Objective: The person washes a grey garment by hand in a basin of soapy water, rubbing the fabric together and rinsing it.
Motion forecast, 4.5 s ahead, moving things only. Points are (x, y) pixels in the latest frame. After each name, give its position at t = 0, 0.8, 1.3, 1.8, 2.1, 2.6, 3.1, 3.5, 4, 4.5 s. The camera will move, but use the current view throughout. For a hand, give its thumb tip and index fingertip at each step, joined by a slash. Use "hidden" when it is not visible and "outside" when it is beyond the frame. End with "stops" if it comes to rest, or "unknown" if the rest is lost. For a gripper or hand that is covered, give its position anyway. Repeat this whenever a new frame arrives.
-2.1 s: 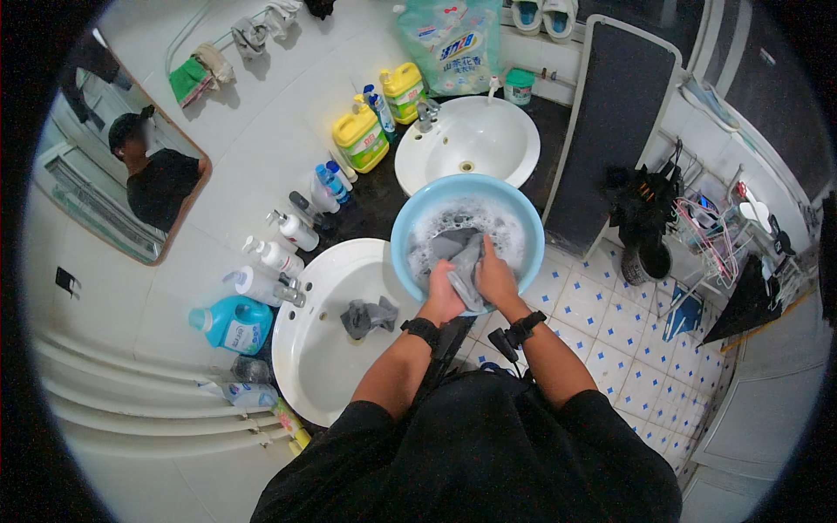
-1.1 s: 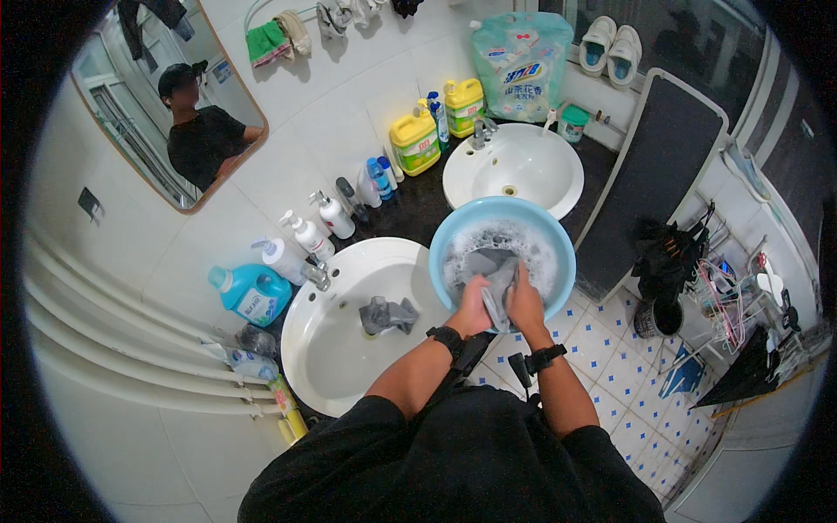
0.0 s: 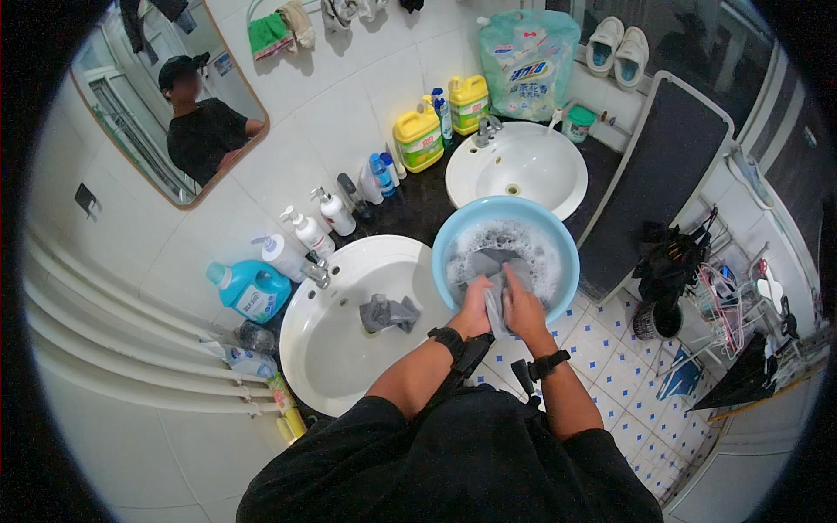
left hand: (491, 282)/(512, 281) (481, 278)/(504, 273) (480, 280)/(502, 276) (473, 277)/(495, 267) (473, 276)/(495, 266) (476, 273)/(498, 265) (489, 276)/(508, 274) (498, 277)/(511, 275) (505, 280)/(513, 279) (515, 290)/(523, 286)
right hand: (508, 295)/(516, 265) (487, 300)/(484, 268) (502, 287)/(500, 263) (525, 275)/(526, 272) (522, 280)/(525, 276) (515, 286)/(515, 266) (514, 291)/(514, 274) (509, 305)/(502, 284) (519, 275)/(519, 274) (516, 268)/(513, 263)

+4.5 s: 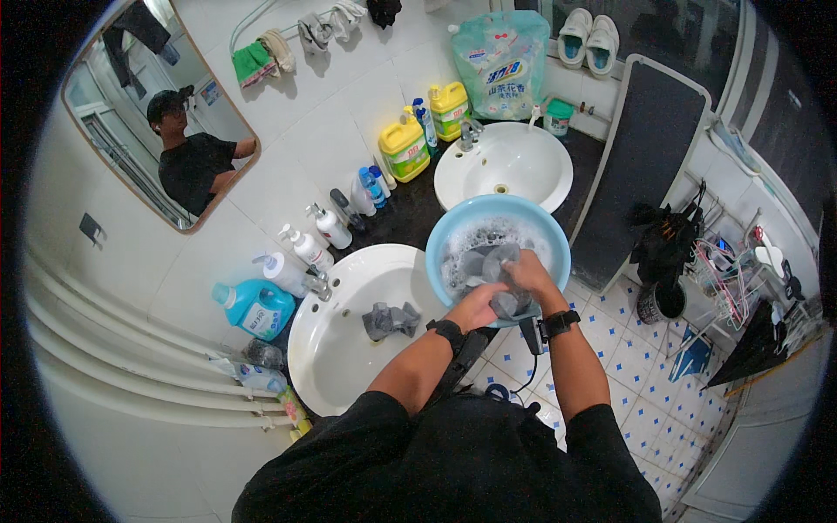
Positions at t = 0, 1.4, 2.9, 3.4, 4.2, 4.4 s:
grey garment with VANS lettering: (500, 277) (490, 286) (479, 278) (478, 278) (480, 277) (492, 282)
left hand: (505, 286)/(513, 281) (481, 273)/(487, 270) (467, 264)/(479, 258) (455, 258)/(470, 250) (481, 271)/(487, 272) (487, 268)/(499, 269)
right hand: (503, 264)/(501, 260) (502, 267)/(505, 276) (500, 287)/(494, 274) (491, 286)/(494, 280) (483, 266)/(497, 280) (488, 253)/(500, 269)

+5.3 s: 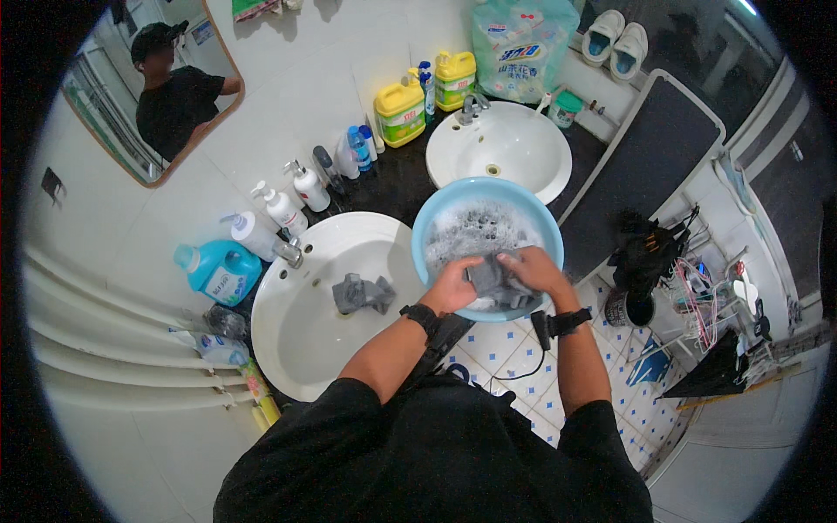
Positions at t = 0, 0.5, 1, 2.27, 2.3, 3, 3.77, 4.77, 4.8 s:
grey garment with VANS lettering: (496, 280) (479, 289) (485, 271) (479, 285) (479, 286) (482, 283) (478, 269) stops
left hand: (477, 253)/(492, 253) (469, 249)/(487, 255) (465, 250)/(487, 255) (469, 248)/(486, 250) (465, 247)/(484, 249) (465, 247)/(483, 249) (444, 239)/(465, 237) (448, 241)/(466, 243) (449, 241)/(467, 243)
right hand: (500, 259)/(511, 270) (473, 254)/(483, 264) (480, 244)/(487, 252) (476, 258)/(480, 256) (476, 257)/(481, 256) (466, 249)/(472, 256) (502, 248)/(495, 263) (493, 263)/(489, 262) (487, 267)/(485, 265)

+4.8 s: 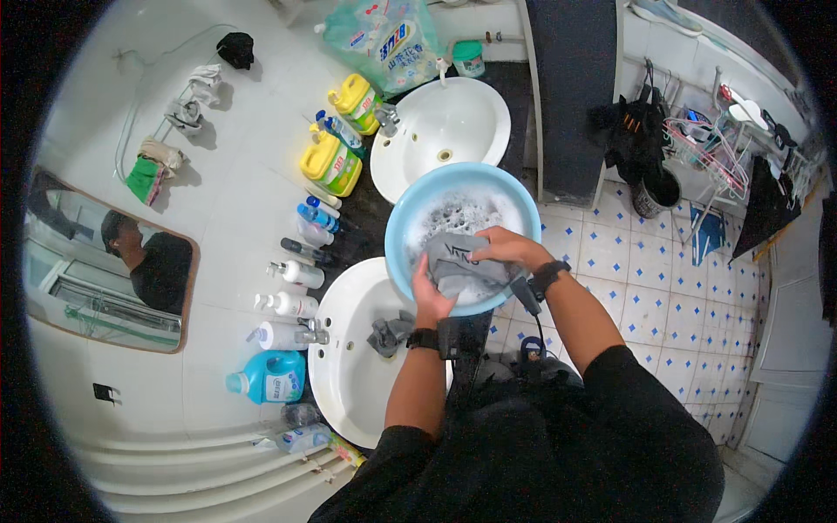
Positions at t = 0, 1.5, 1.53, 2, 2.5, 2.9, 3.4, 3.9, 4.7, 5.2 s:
grey garment with VANS lettering: (464, 263) (468, 265) (471, 263) (476, 253) (472, 262) (469, 256) (463, 263) (463, 249) (449, 239) (471, 246)
left hand: (424, 254)/(443, 245) (453, 254)/(449, 250) (453, 254)/(449, 250) (465, 250)/(465, 245) (473, 259)/(472, 255) (471, 256)/(472, 256) (451, 258)/(451, 256) (417, 261)/(427, 245) (415, 249)/(436, 230) (424, 229)/(446, 214)
right hand: (471, 255)/(472, 252) (485, 256)/(487, 250) (484, 256)/(485, 249) (488, 239)/(492, 224) (479, 253)/(481, 236) (480, 251)/(486, 235) (479, 249)/(486, 232) (487, 239)/(479, 244) (441, 223)/(430, 218) (472, 244)/(465, 234)

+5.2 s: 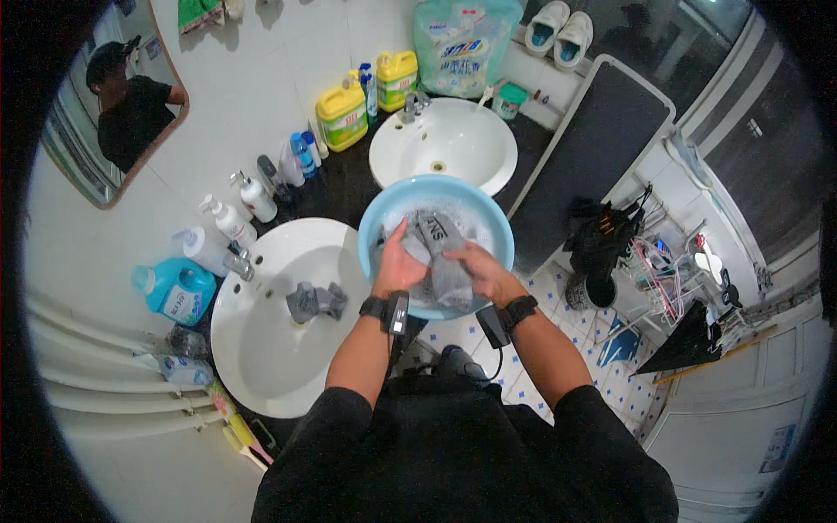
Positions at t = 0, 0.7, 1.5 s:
right hand: (445, 253)/(439, 242) (456, 265)/(452, 259) (466, 260)/(462, 251)

